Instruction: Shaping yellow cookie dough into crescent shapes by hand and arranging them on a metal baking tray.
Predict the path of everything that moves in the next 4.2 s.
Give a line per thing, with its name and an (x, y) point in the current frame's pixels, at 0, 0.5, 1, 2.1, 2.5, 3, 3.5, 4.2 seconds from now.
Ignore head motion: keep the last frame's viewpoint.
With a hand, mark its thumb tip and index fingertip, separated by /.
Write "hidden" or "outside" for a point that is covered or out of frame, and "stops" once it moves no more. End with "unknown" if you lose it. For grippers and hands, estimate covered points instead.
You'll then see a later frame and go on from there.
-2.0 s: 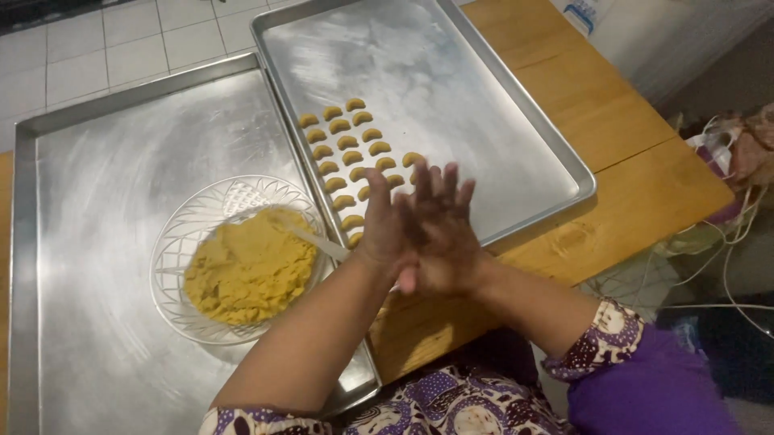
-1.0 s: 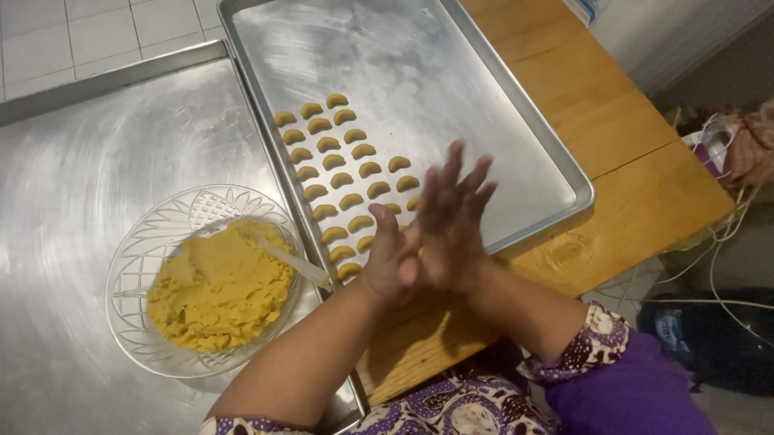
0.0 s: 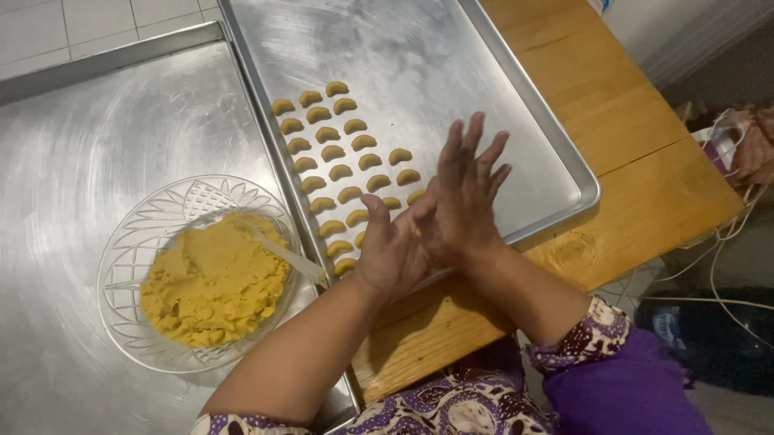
small yellow dough piece: hidden (426, 226) (456, 224) (473, 240) stops
left hand: (346, 196)/(464, 175) (357, 190)/(443, 180) (431, 215)/(441, 180) (455, 257)/(455, 244) (466, 256)/(462, 244) (449, 251)/(453, 228) (207, 260)/(221, 240) (197, 284)/(177, 276)
right hand: (399, 202)/(456, 127) (425, 238)/(425, 215) (455, 226)/(450, 214) (478, 241)/(478, 235) (485, 236)/(484, 233) (486, 223)/(482, 214) (336, 289)/(335, 263) (244, 249)/(245, 239)

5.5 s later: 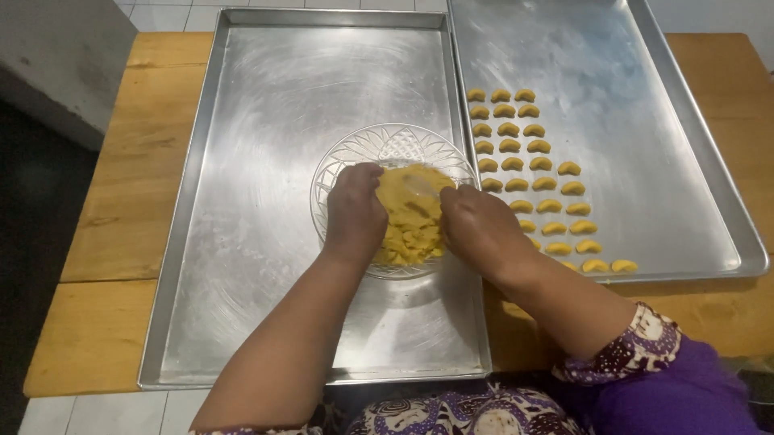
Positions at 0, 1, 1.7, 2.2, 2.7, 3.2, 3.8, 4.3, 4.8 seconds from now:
translucent plastic spoon: (428, 191) hidden hidden hidden hidden (448, 201) stops
small yellow dough piece: hidden (363, 185) (369, 190) (372, 193) (462, 226) hidden hidden hidden hidden
left hand: (368, 183)/(378, 172) (315, 152)/(383, 157) (366, 172)/(378, 160) (360, 171)/(379, 156) (421, 174)/(472, 177) (552, 145)/(667, 161) (563, 188)/(683, 213) (575, 186)/(671, 182) (569, 206)/(647, 200)
right hand: (449, 215)/(451, 216) (399, 210)/(390, 207) (409, 216)/(405, 205) (412, 207)/(399, 204) (465, 189)/(481, 132) (562, 179)/(617, 125) (583, 232)/(664, 170) (592, 193)/(683, 159) (585, 203)/(650, 167)

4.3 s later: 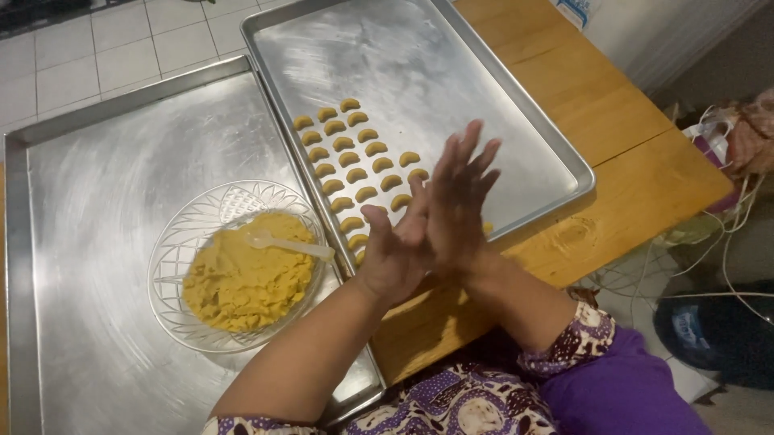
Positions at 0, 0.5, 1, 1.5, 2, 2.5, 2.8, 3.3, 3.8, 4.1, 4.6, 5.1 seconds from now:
small yellow dough piece: hidden hidden hidden (418, 225) (461, 206) (475, 208) stops
left hand: (347, 207)/(450, 160) (368, 220)/(413, 196) (349, 191)/(449, 176) (351, 186)/(419, 175) (438, 188)/(441, 184) (453, 212)/(453, 204) (451, 233)/(458, 209) (454, 237)/(457, 219) (456, 237)/(457, 218) (416, 215)/(415, 185) (227, 295)/(213, 265) (219, 282)/(207, 277)
right hand: (405, 189)/(447, 138) (404, 200)/(437, 150) (395, 204)/(433, 135) (418, 237)/(411, 216) (462, 204)/(454, 201) (480, 204)/(478, 198) (479, 210)/(477, 203) (478, 210)/(475, 206) (473, 211)/(472, 208) (431, 207)/(426, 196) (310, 253)/(298, 238) (254, 221)/(256, 221)

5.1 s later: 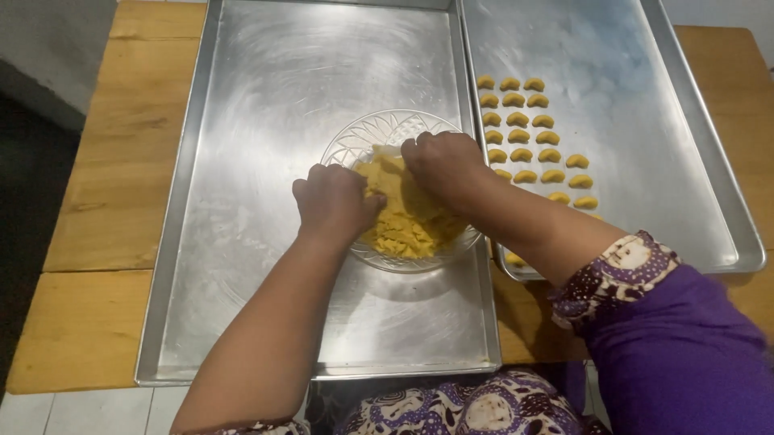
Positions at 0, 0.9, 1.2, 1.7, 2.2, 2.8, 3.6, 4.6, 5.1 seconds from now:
translucent plastic spoon: (440, 186) (424, 180) (431, 198) (439, 182) hidden hidden hidden hidden hidden
small yellow dough piece: hidden hidden (403, 180) hidden hidden (399, 190) hidden (378, 181) hidden
left hand: (376, 200)/(360, 191) (401, 189)/(379, 143) (407, 188)/(405, 169) (401, 155)/(396, 201) (406, 177)/(407, 165) (368, 155)/(411, 165) (392, 183)/(397, 183) (365, 150)/(385, 151) (391, 174)/(399, 163)
right hand: (421, 157)/(422, 158) (436, 183)/(432, 191) (435, 201)/(434, 209) (456, 205)/(455, 189) (426, 171)/(428, 175) (419, 167)/(408, 161) (403, 190)/(394, 189) (408, 190)/(407, 186) (407, 196)/(407, 196)

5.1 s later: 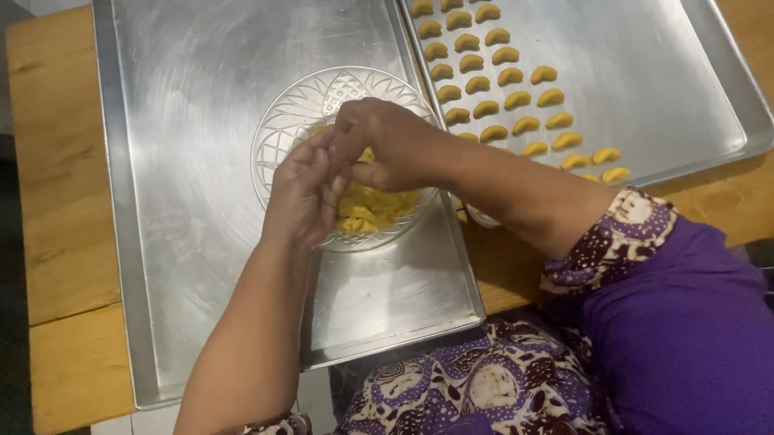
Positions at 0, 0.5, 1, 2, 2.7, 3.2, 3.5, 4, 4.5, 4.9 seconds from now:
small yellow dough piece: hidden hidden hidden hidden hidden hidden hidden (595, 150) (634, 139) (630, 126)
left hand: (323, 151)/(333, 135) (298, 118)/(362, 90) (491, 77)/(618, 60) (515, 103)/(665, 78) (555, 232)/(595, 125) (590, 162)/(663, 98) (590, 219)/(653, 90) (526, 103)/(607, 110) (680, 89)/(630, 67) (674, 73)/(611, 63)
right hand: (342, 172)/(342, 173) (375, 221)/(334, 117) (555, 114)/outside (531, 240)/(561, 109) (562, 164)/(641, 69) (552, 158)/(628, 86) (567, 133)/(646, 64) (611, 166)/(637, 120) (624, 147)/(619, 133) (625, 130)/(620, 124)

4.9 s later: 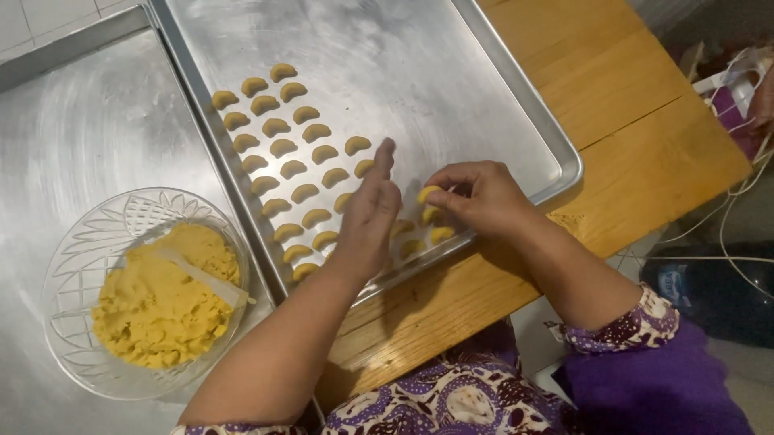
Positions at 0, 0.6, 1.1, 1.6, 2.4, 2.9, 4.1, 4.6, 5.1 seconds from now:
translucent plastic spoon: (206, 277) (206, 277) (206, 277) (206, 277) (201, 251) hidden (153, 290) (162, 235) hidden
left hand: (388, 180)/(382, 144) (392, 229)/(402, 197) (395, 229)/(402, 204) (388, 233)/(394, 184) (165, 301)/(146, 277) (152, 293)/(142, 290) (168, 263)/(159, 246) (72, 280)/(62, 327) (51, 278)/(136, 244)
right hand: (425, 198)/(424, 189) (424, 197)/(420, 184) (423, 198)/(422, 186) (430, 188)/(427, 171) (251, 272)/(237, 246) (158, 273)/(168, 266) (169, 279)/(194, 289) (202, 234)/(197, 222) (145, 284)/(118, 280)

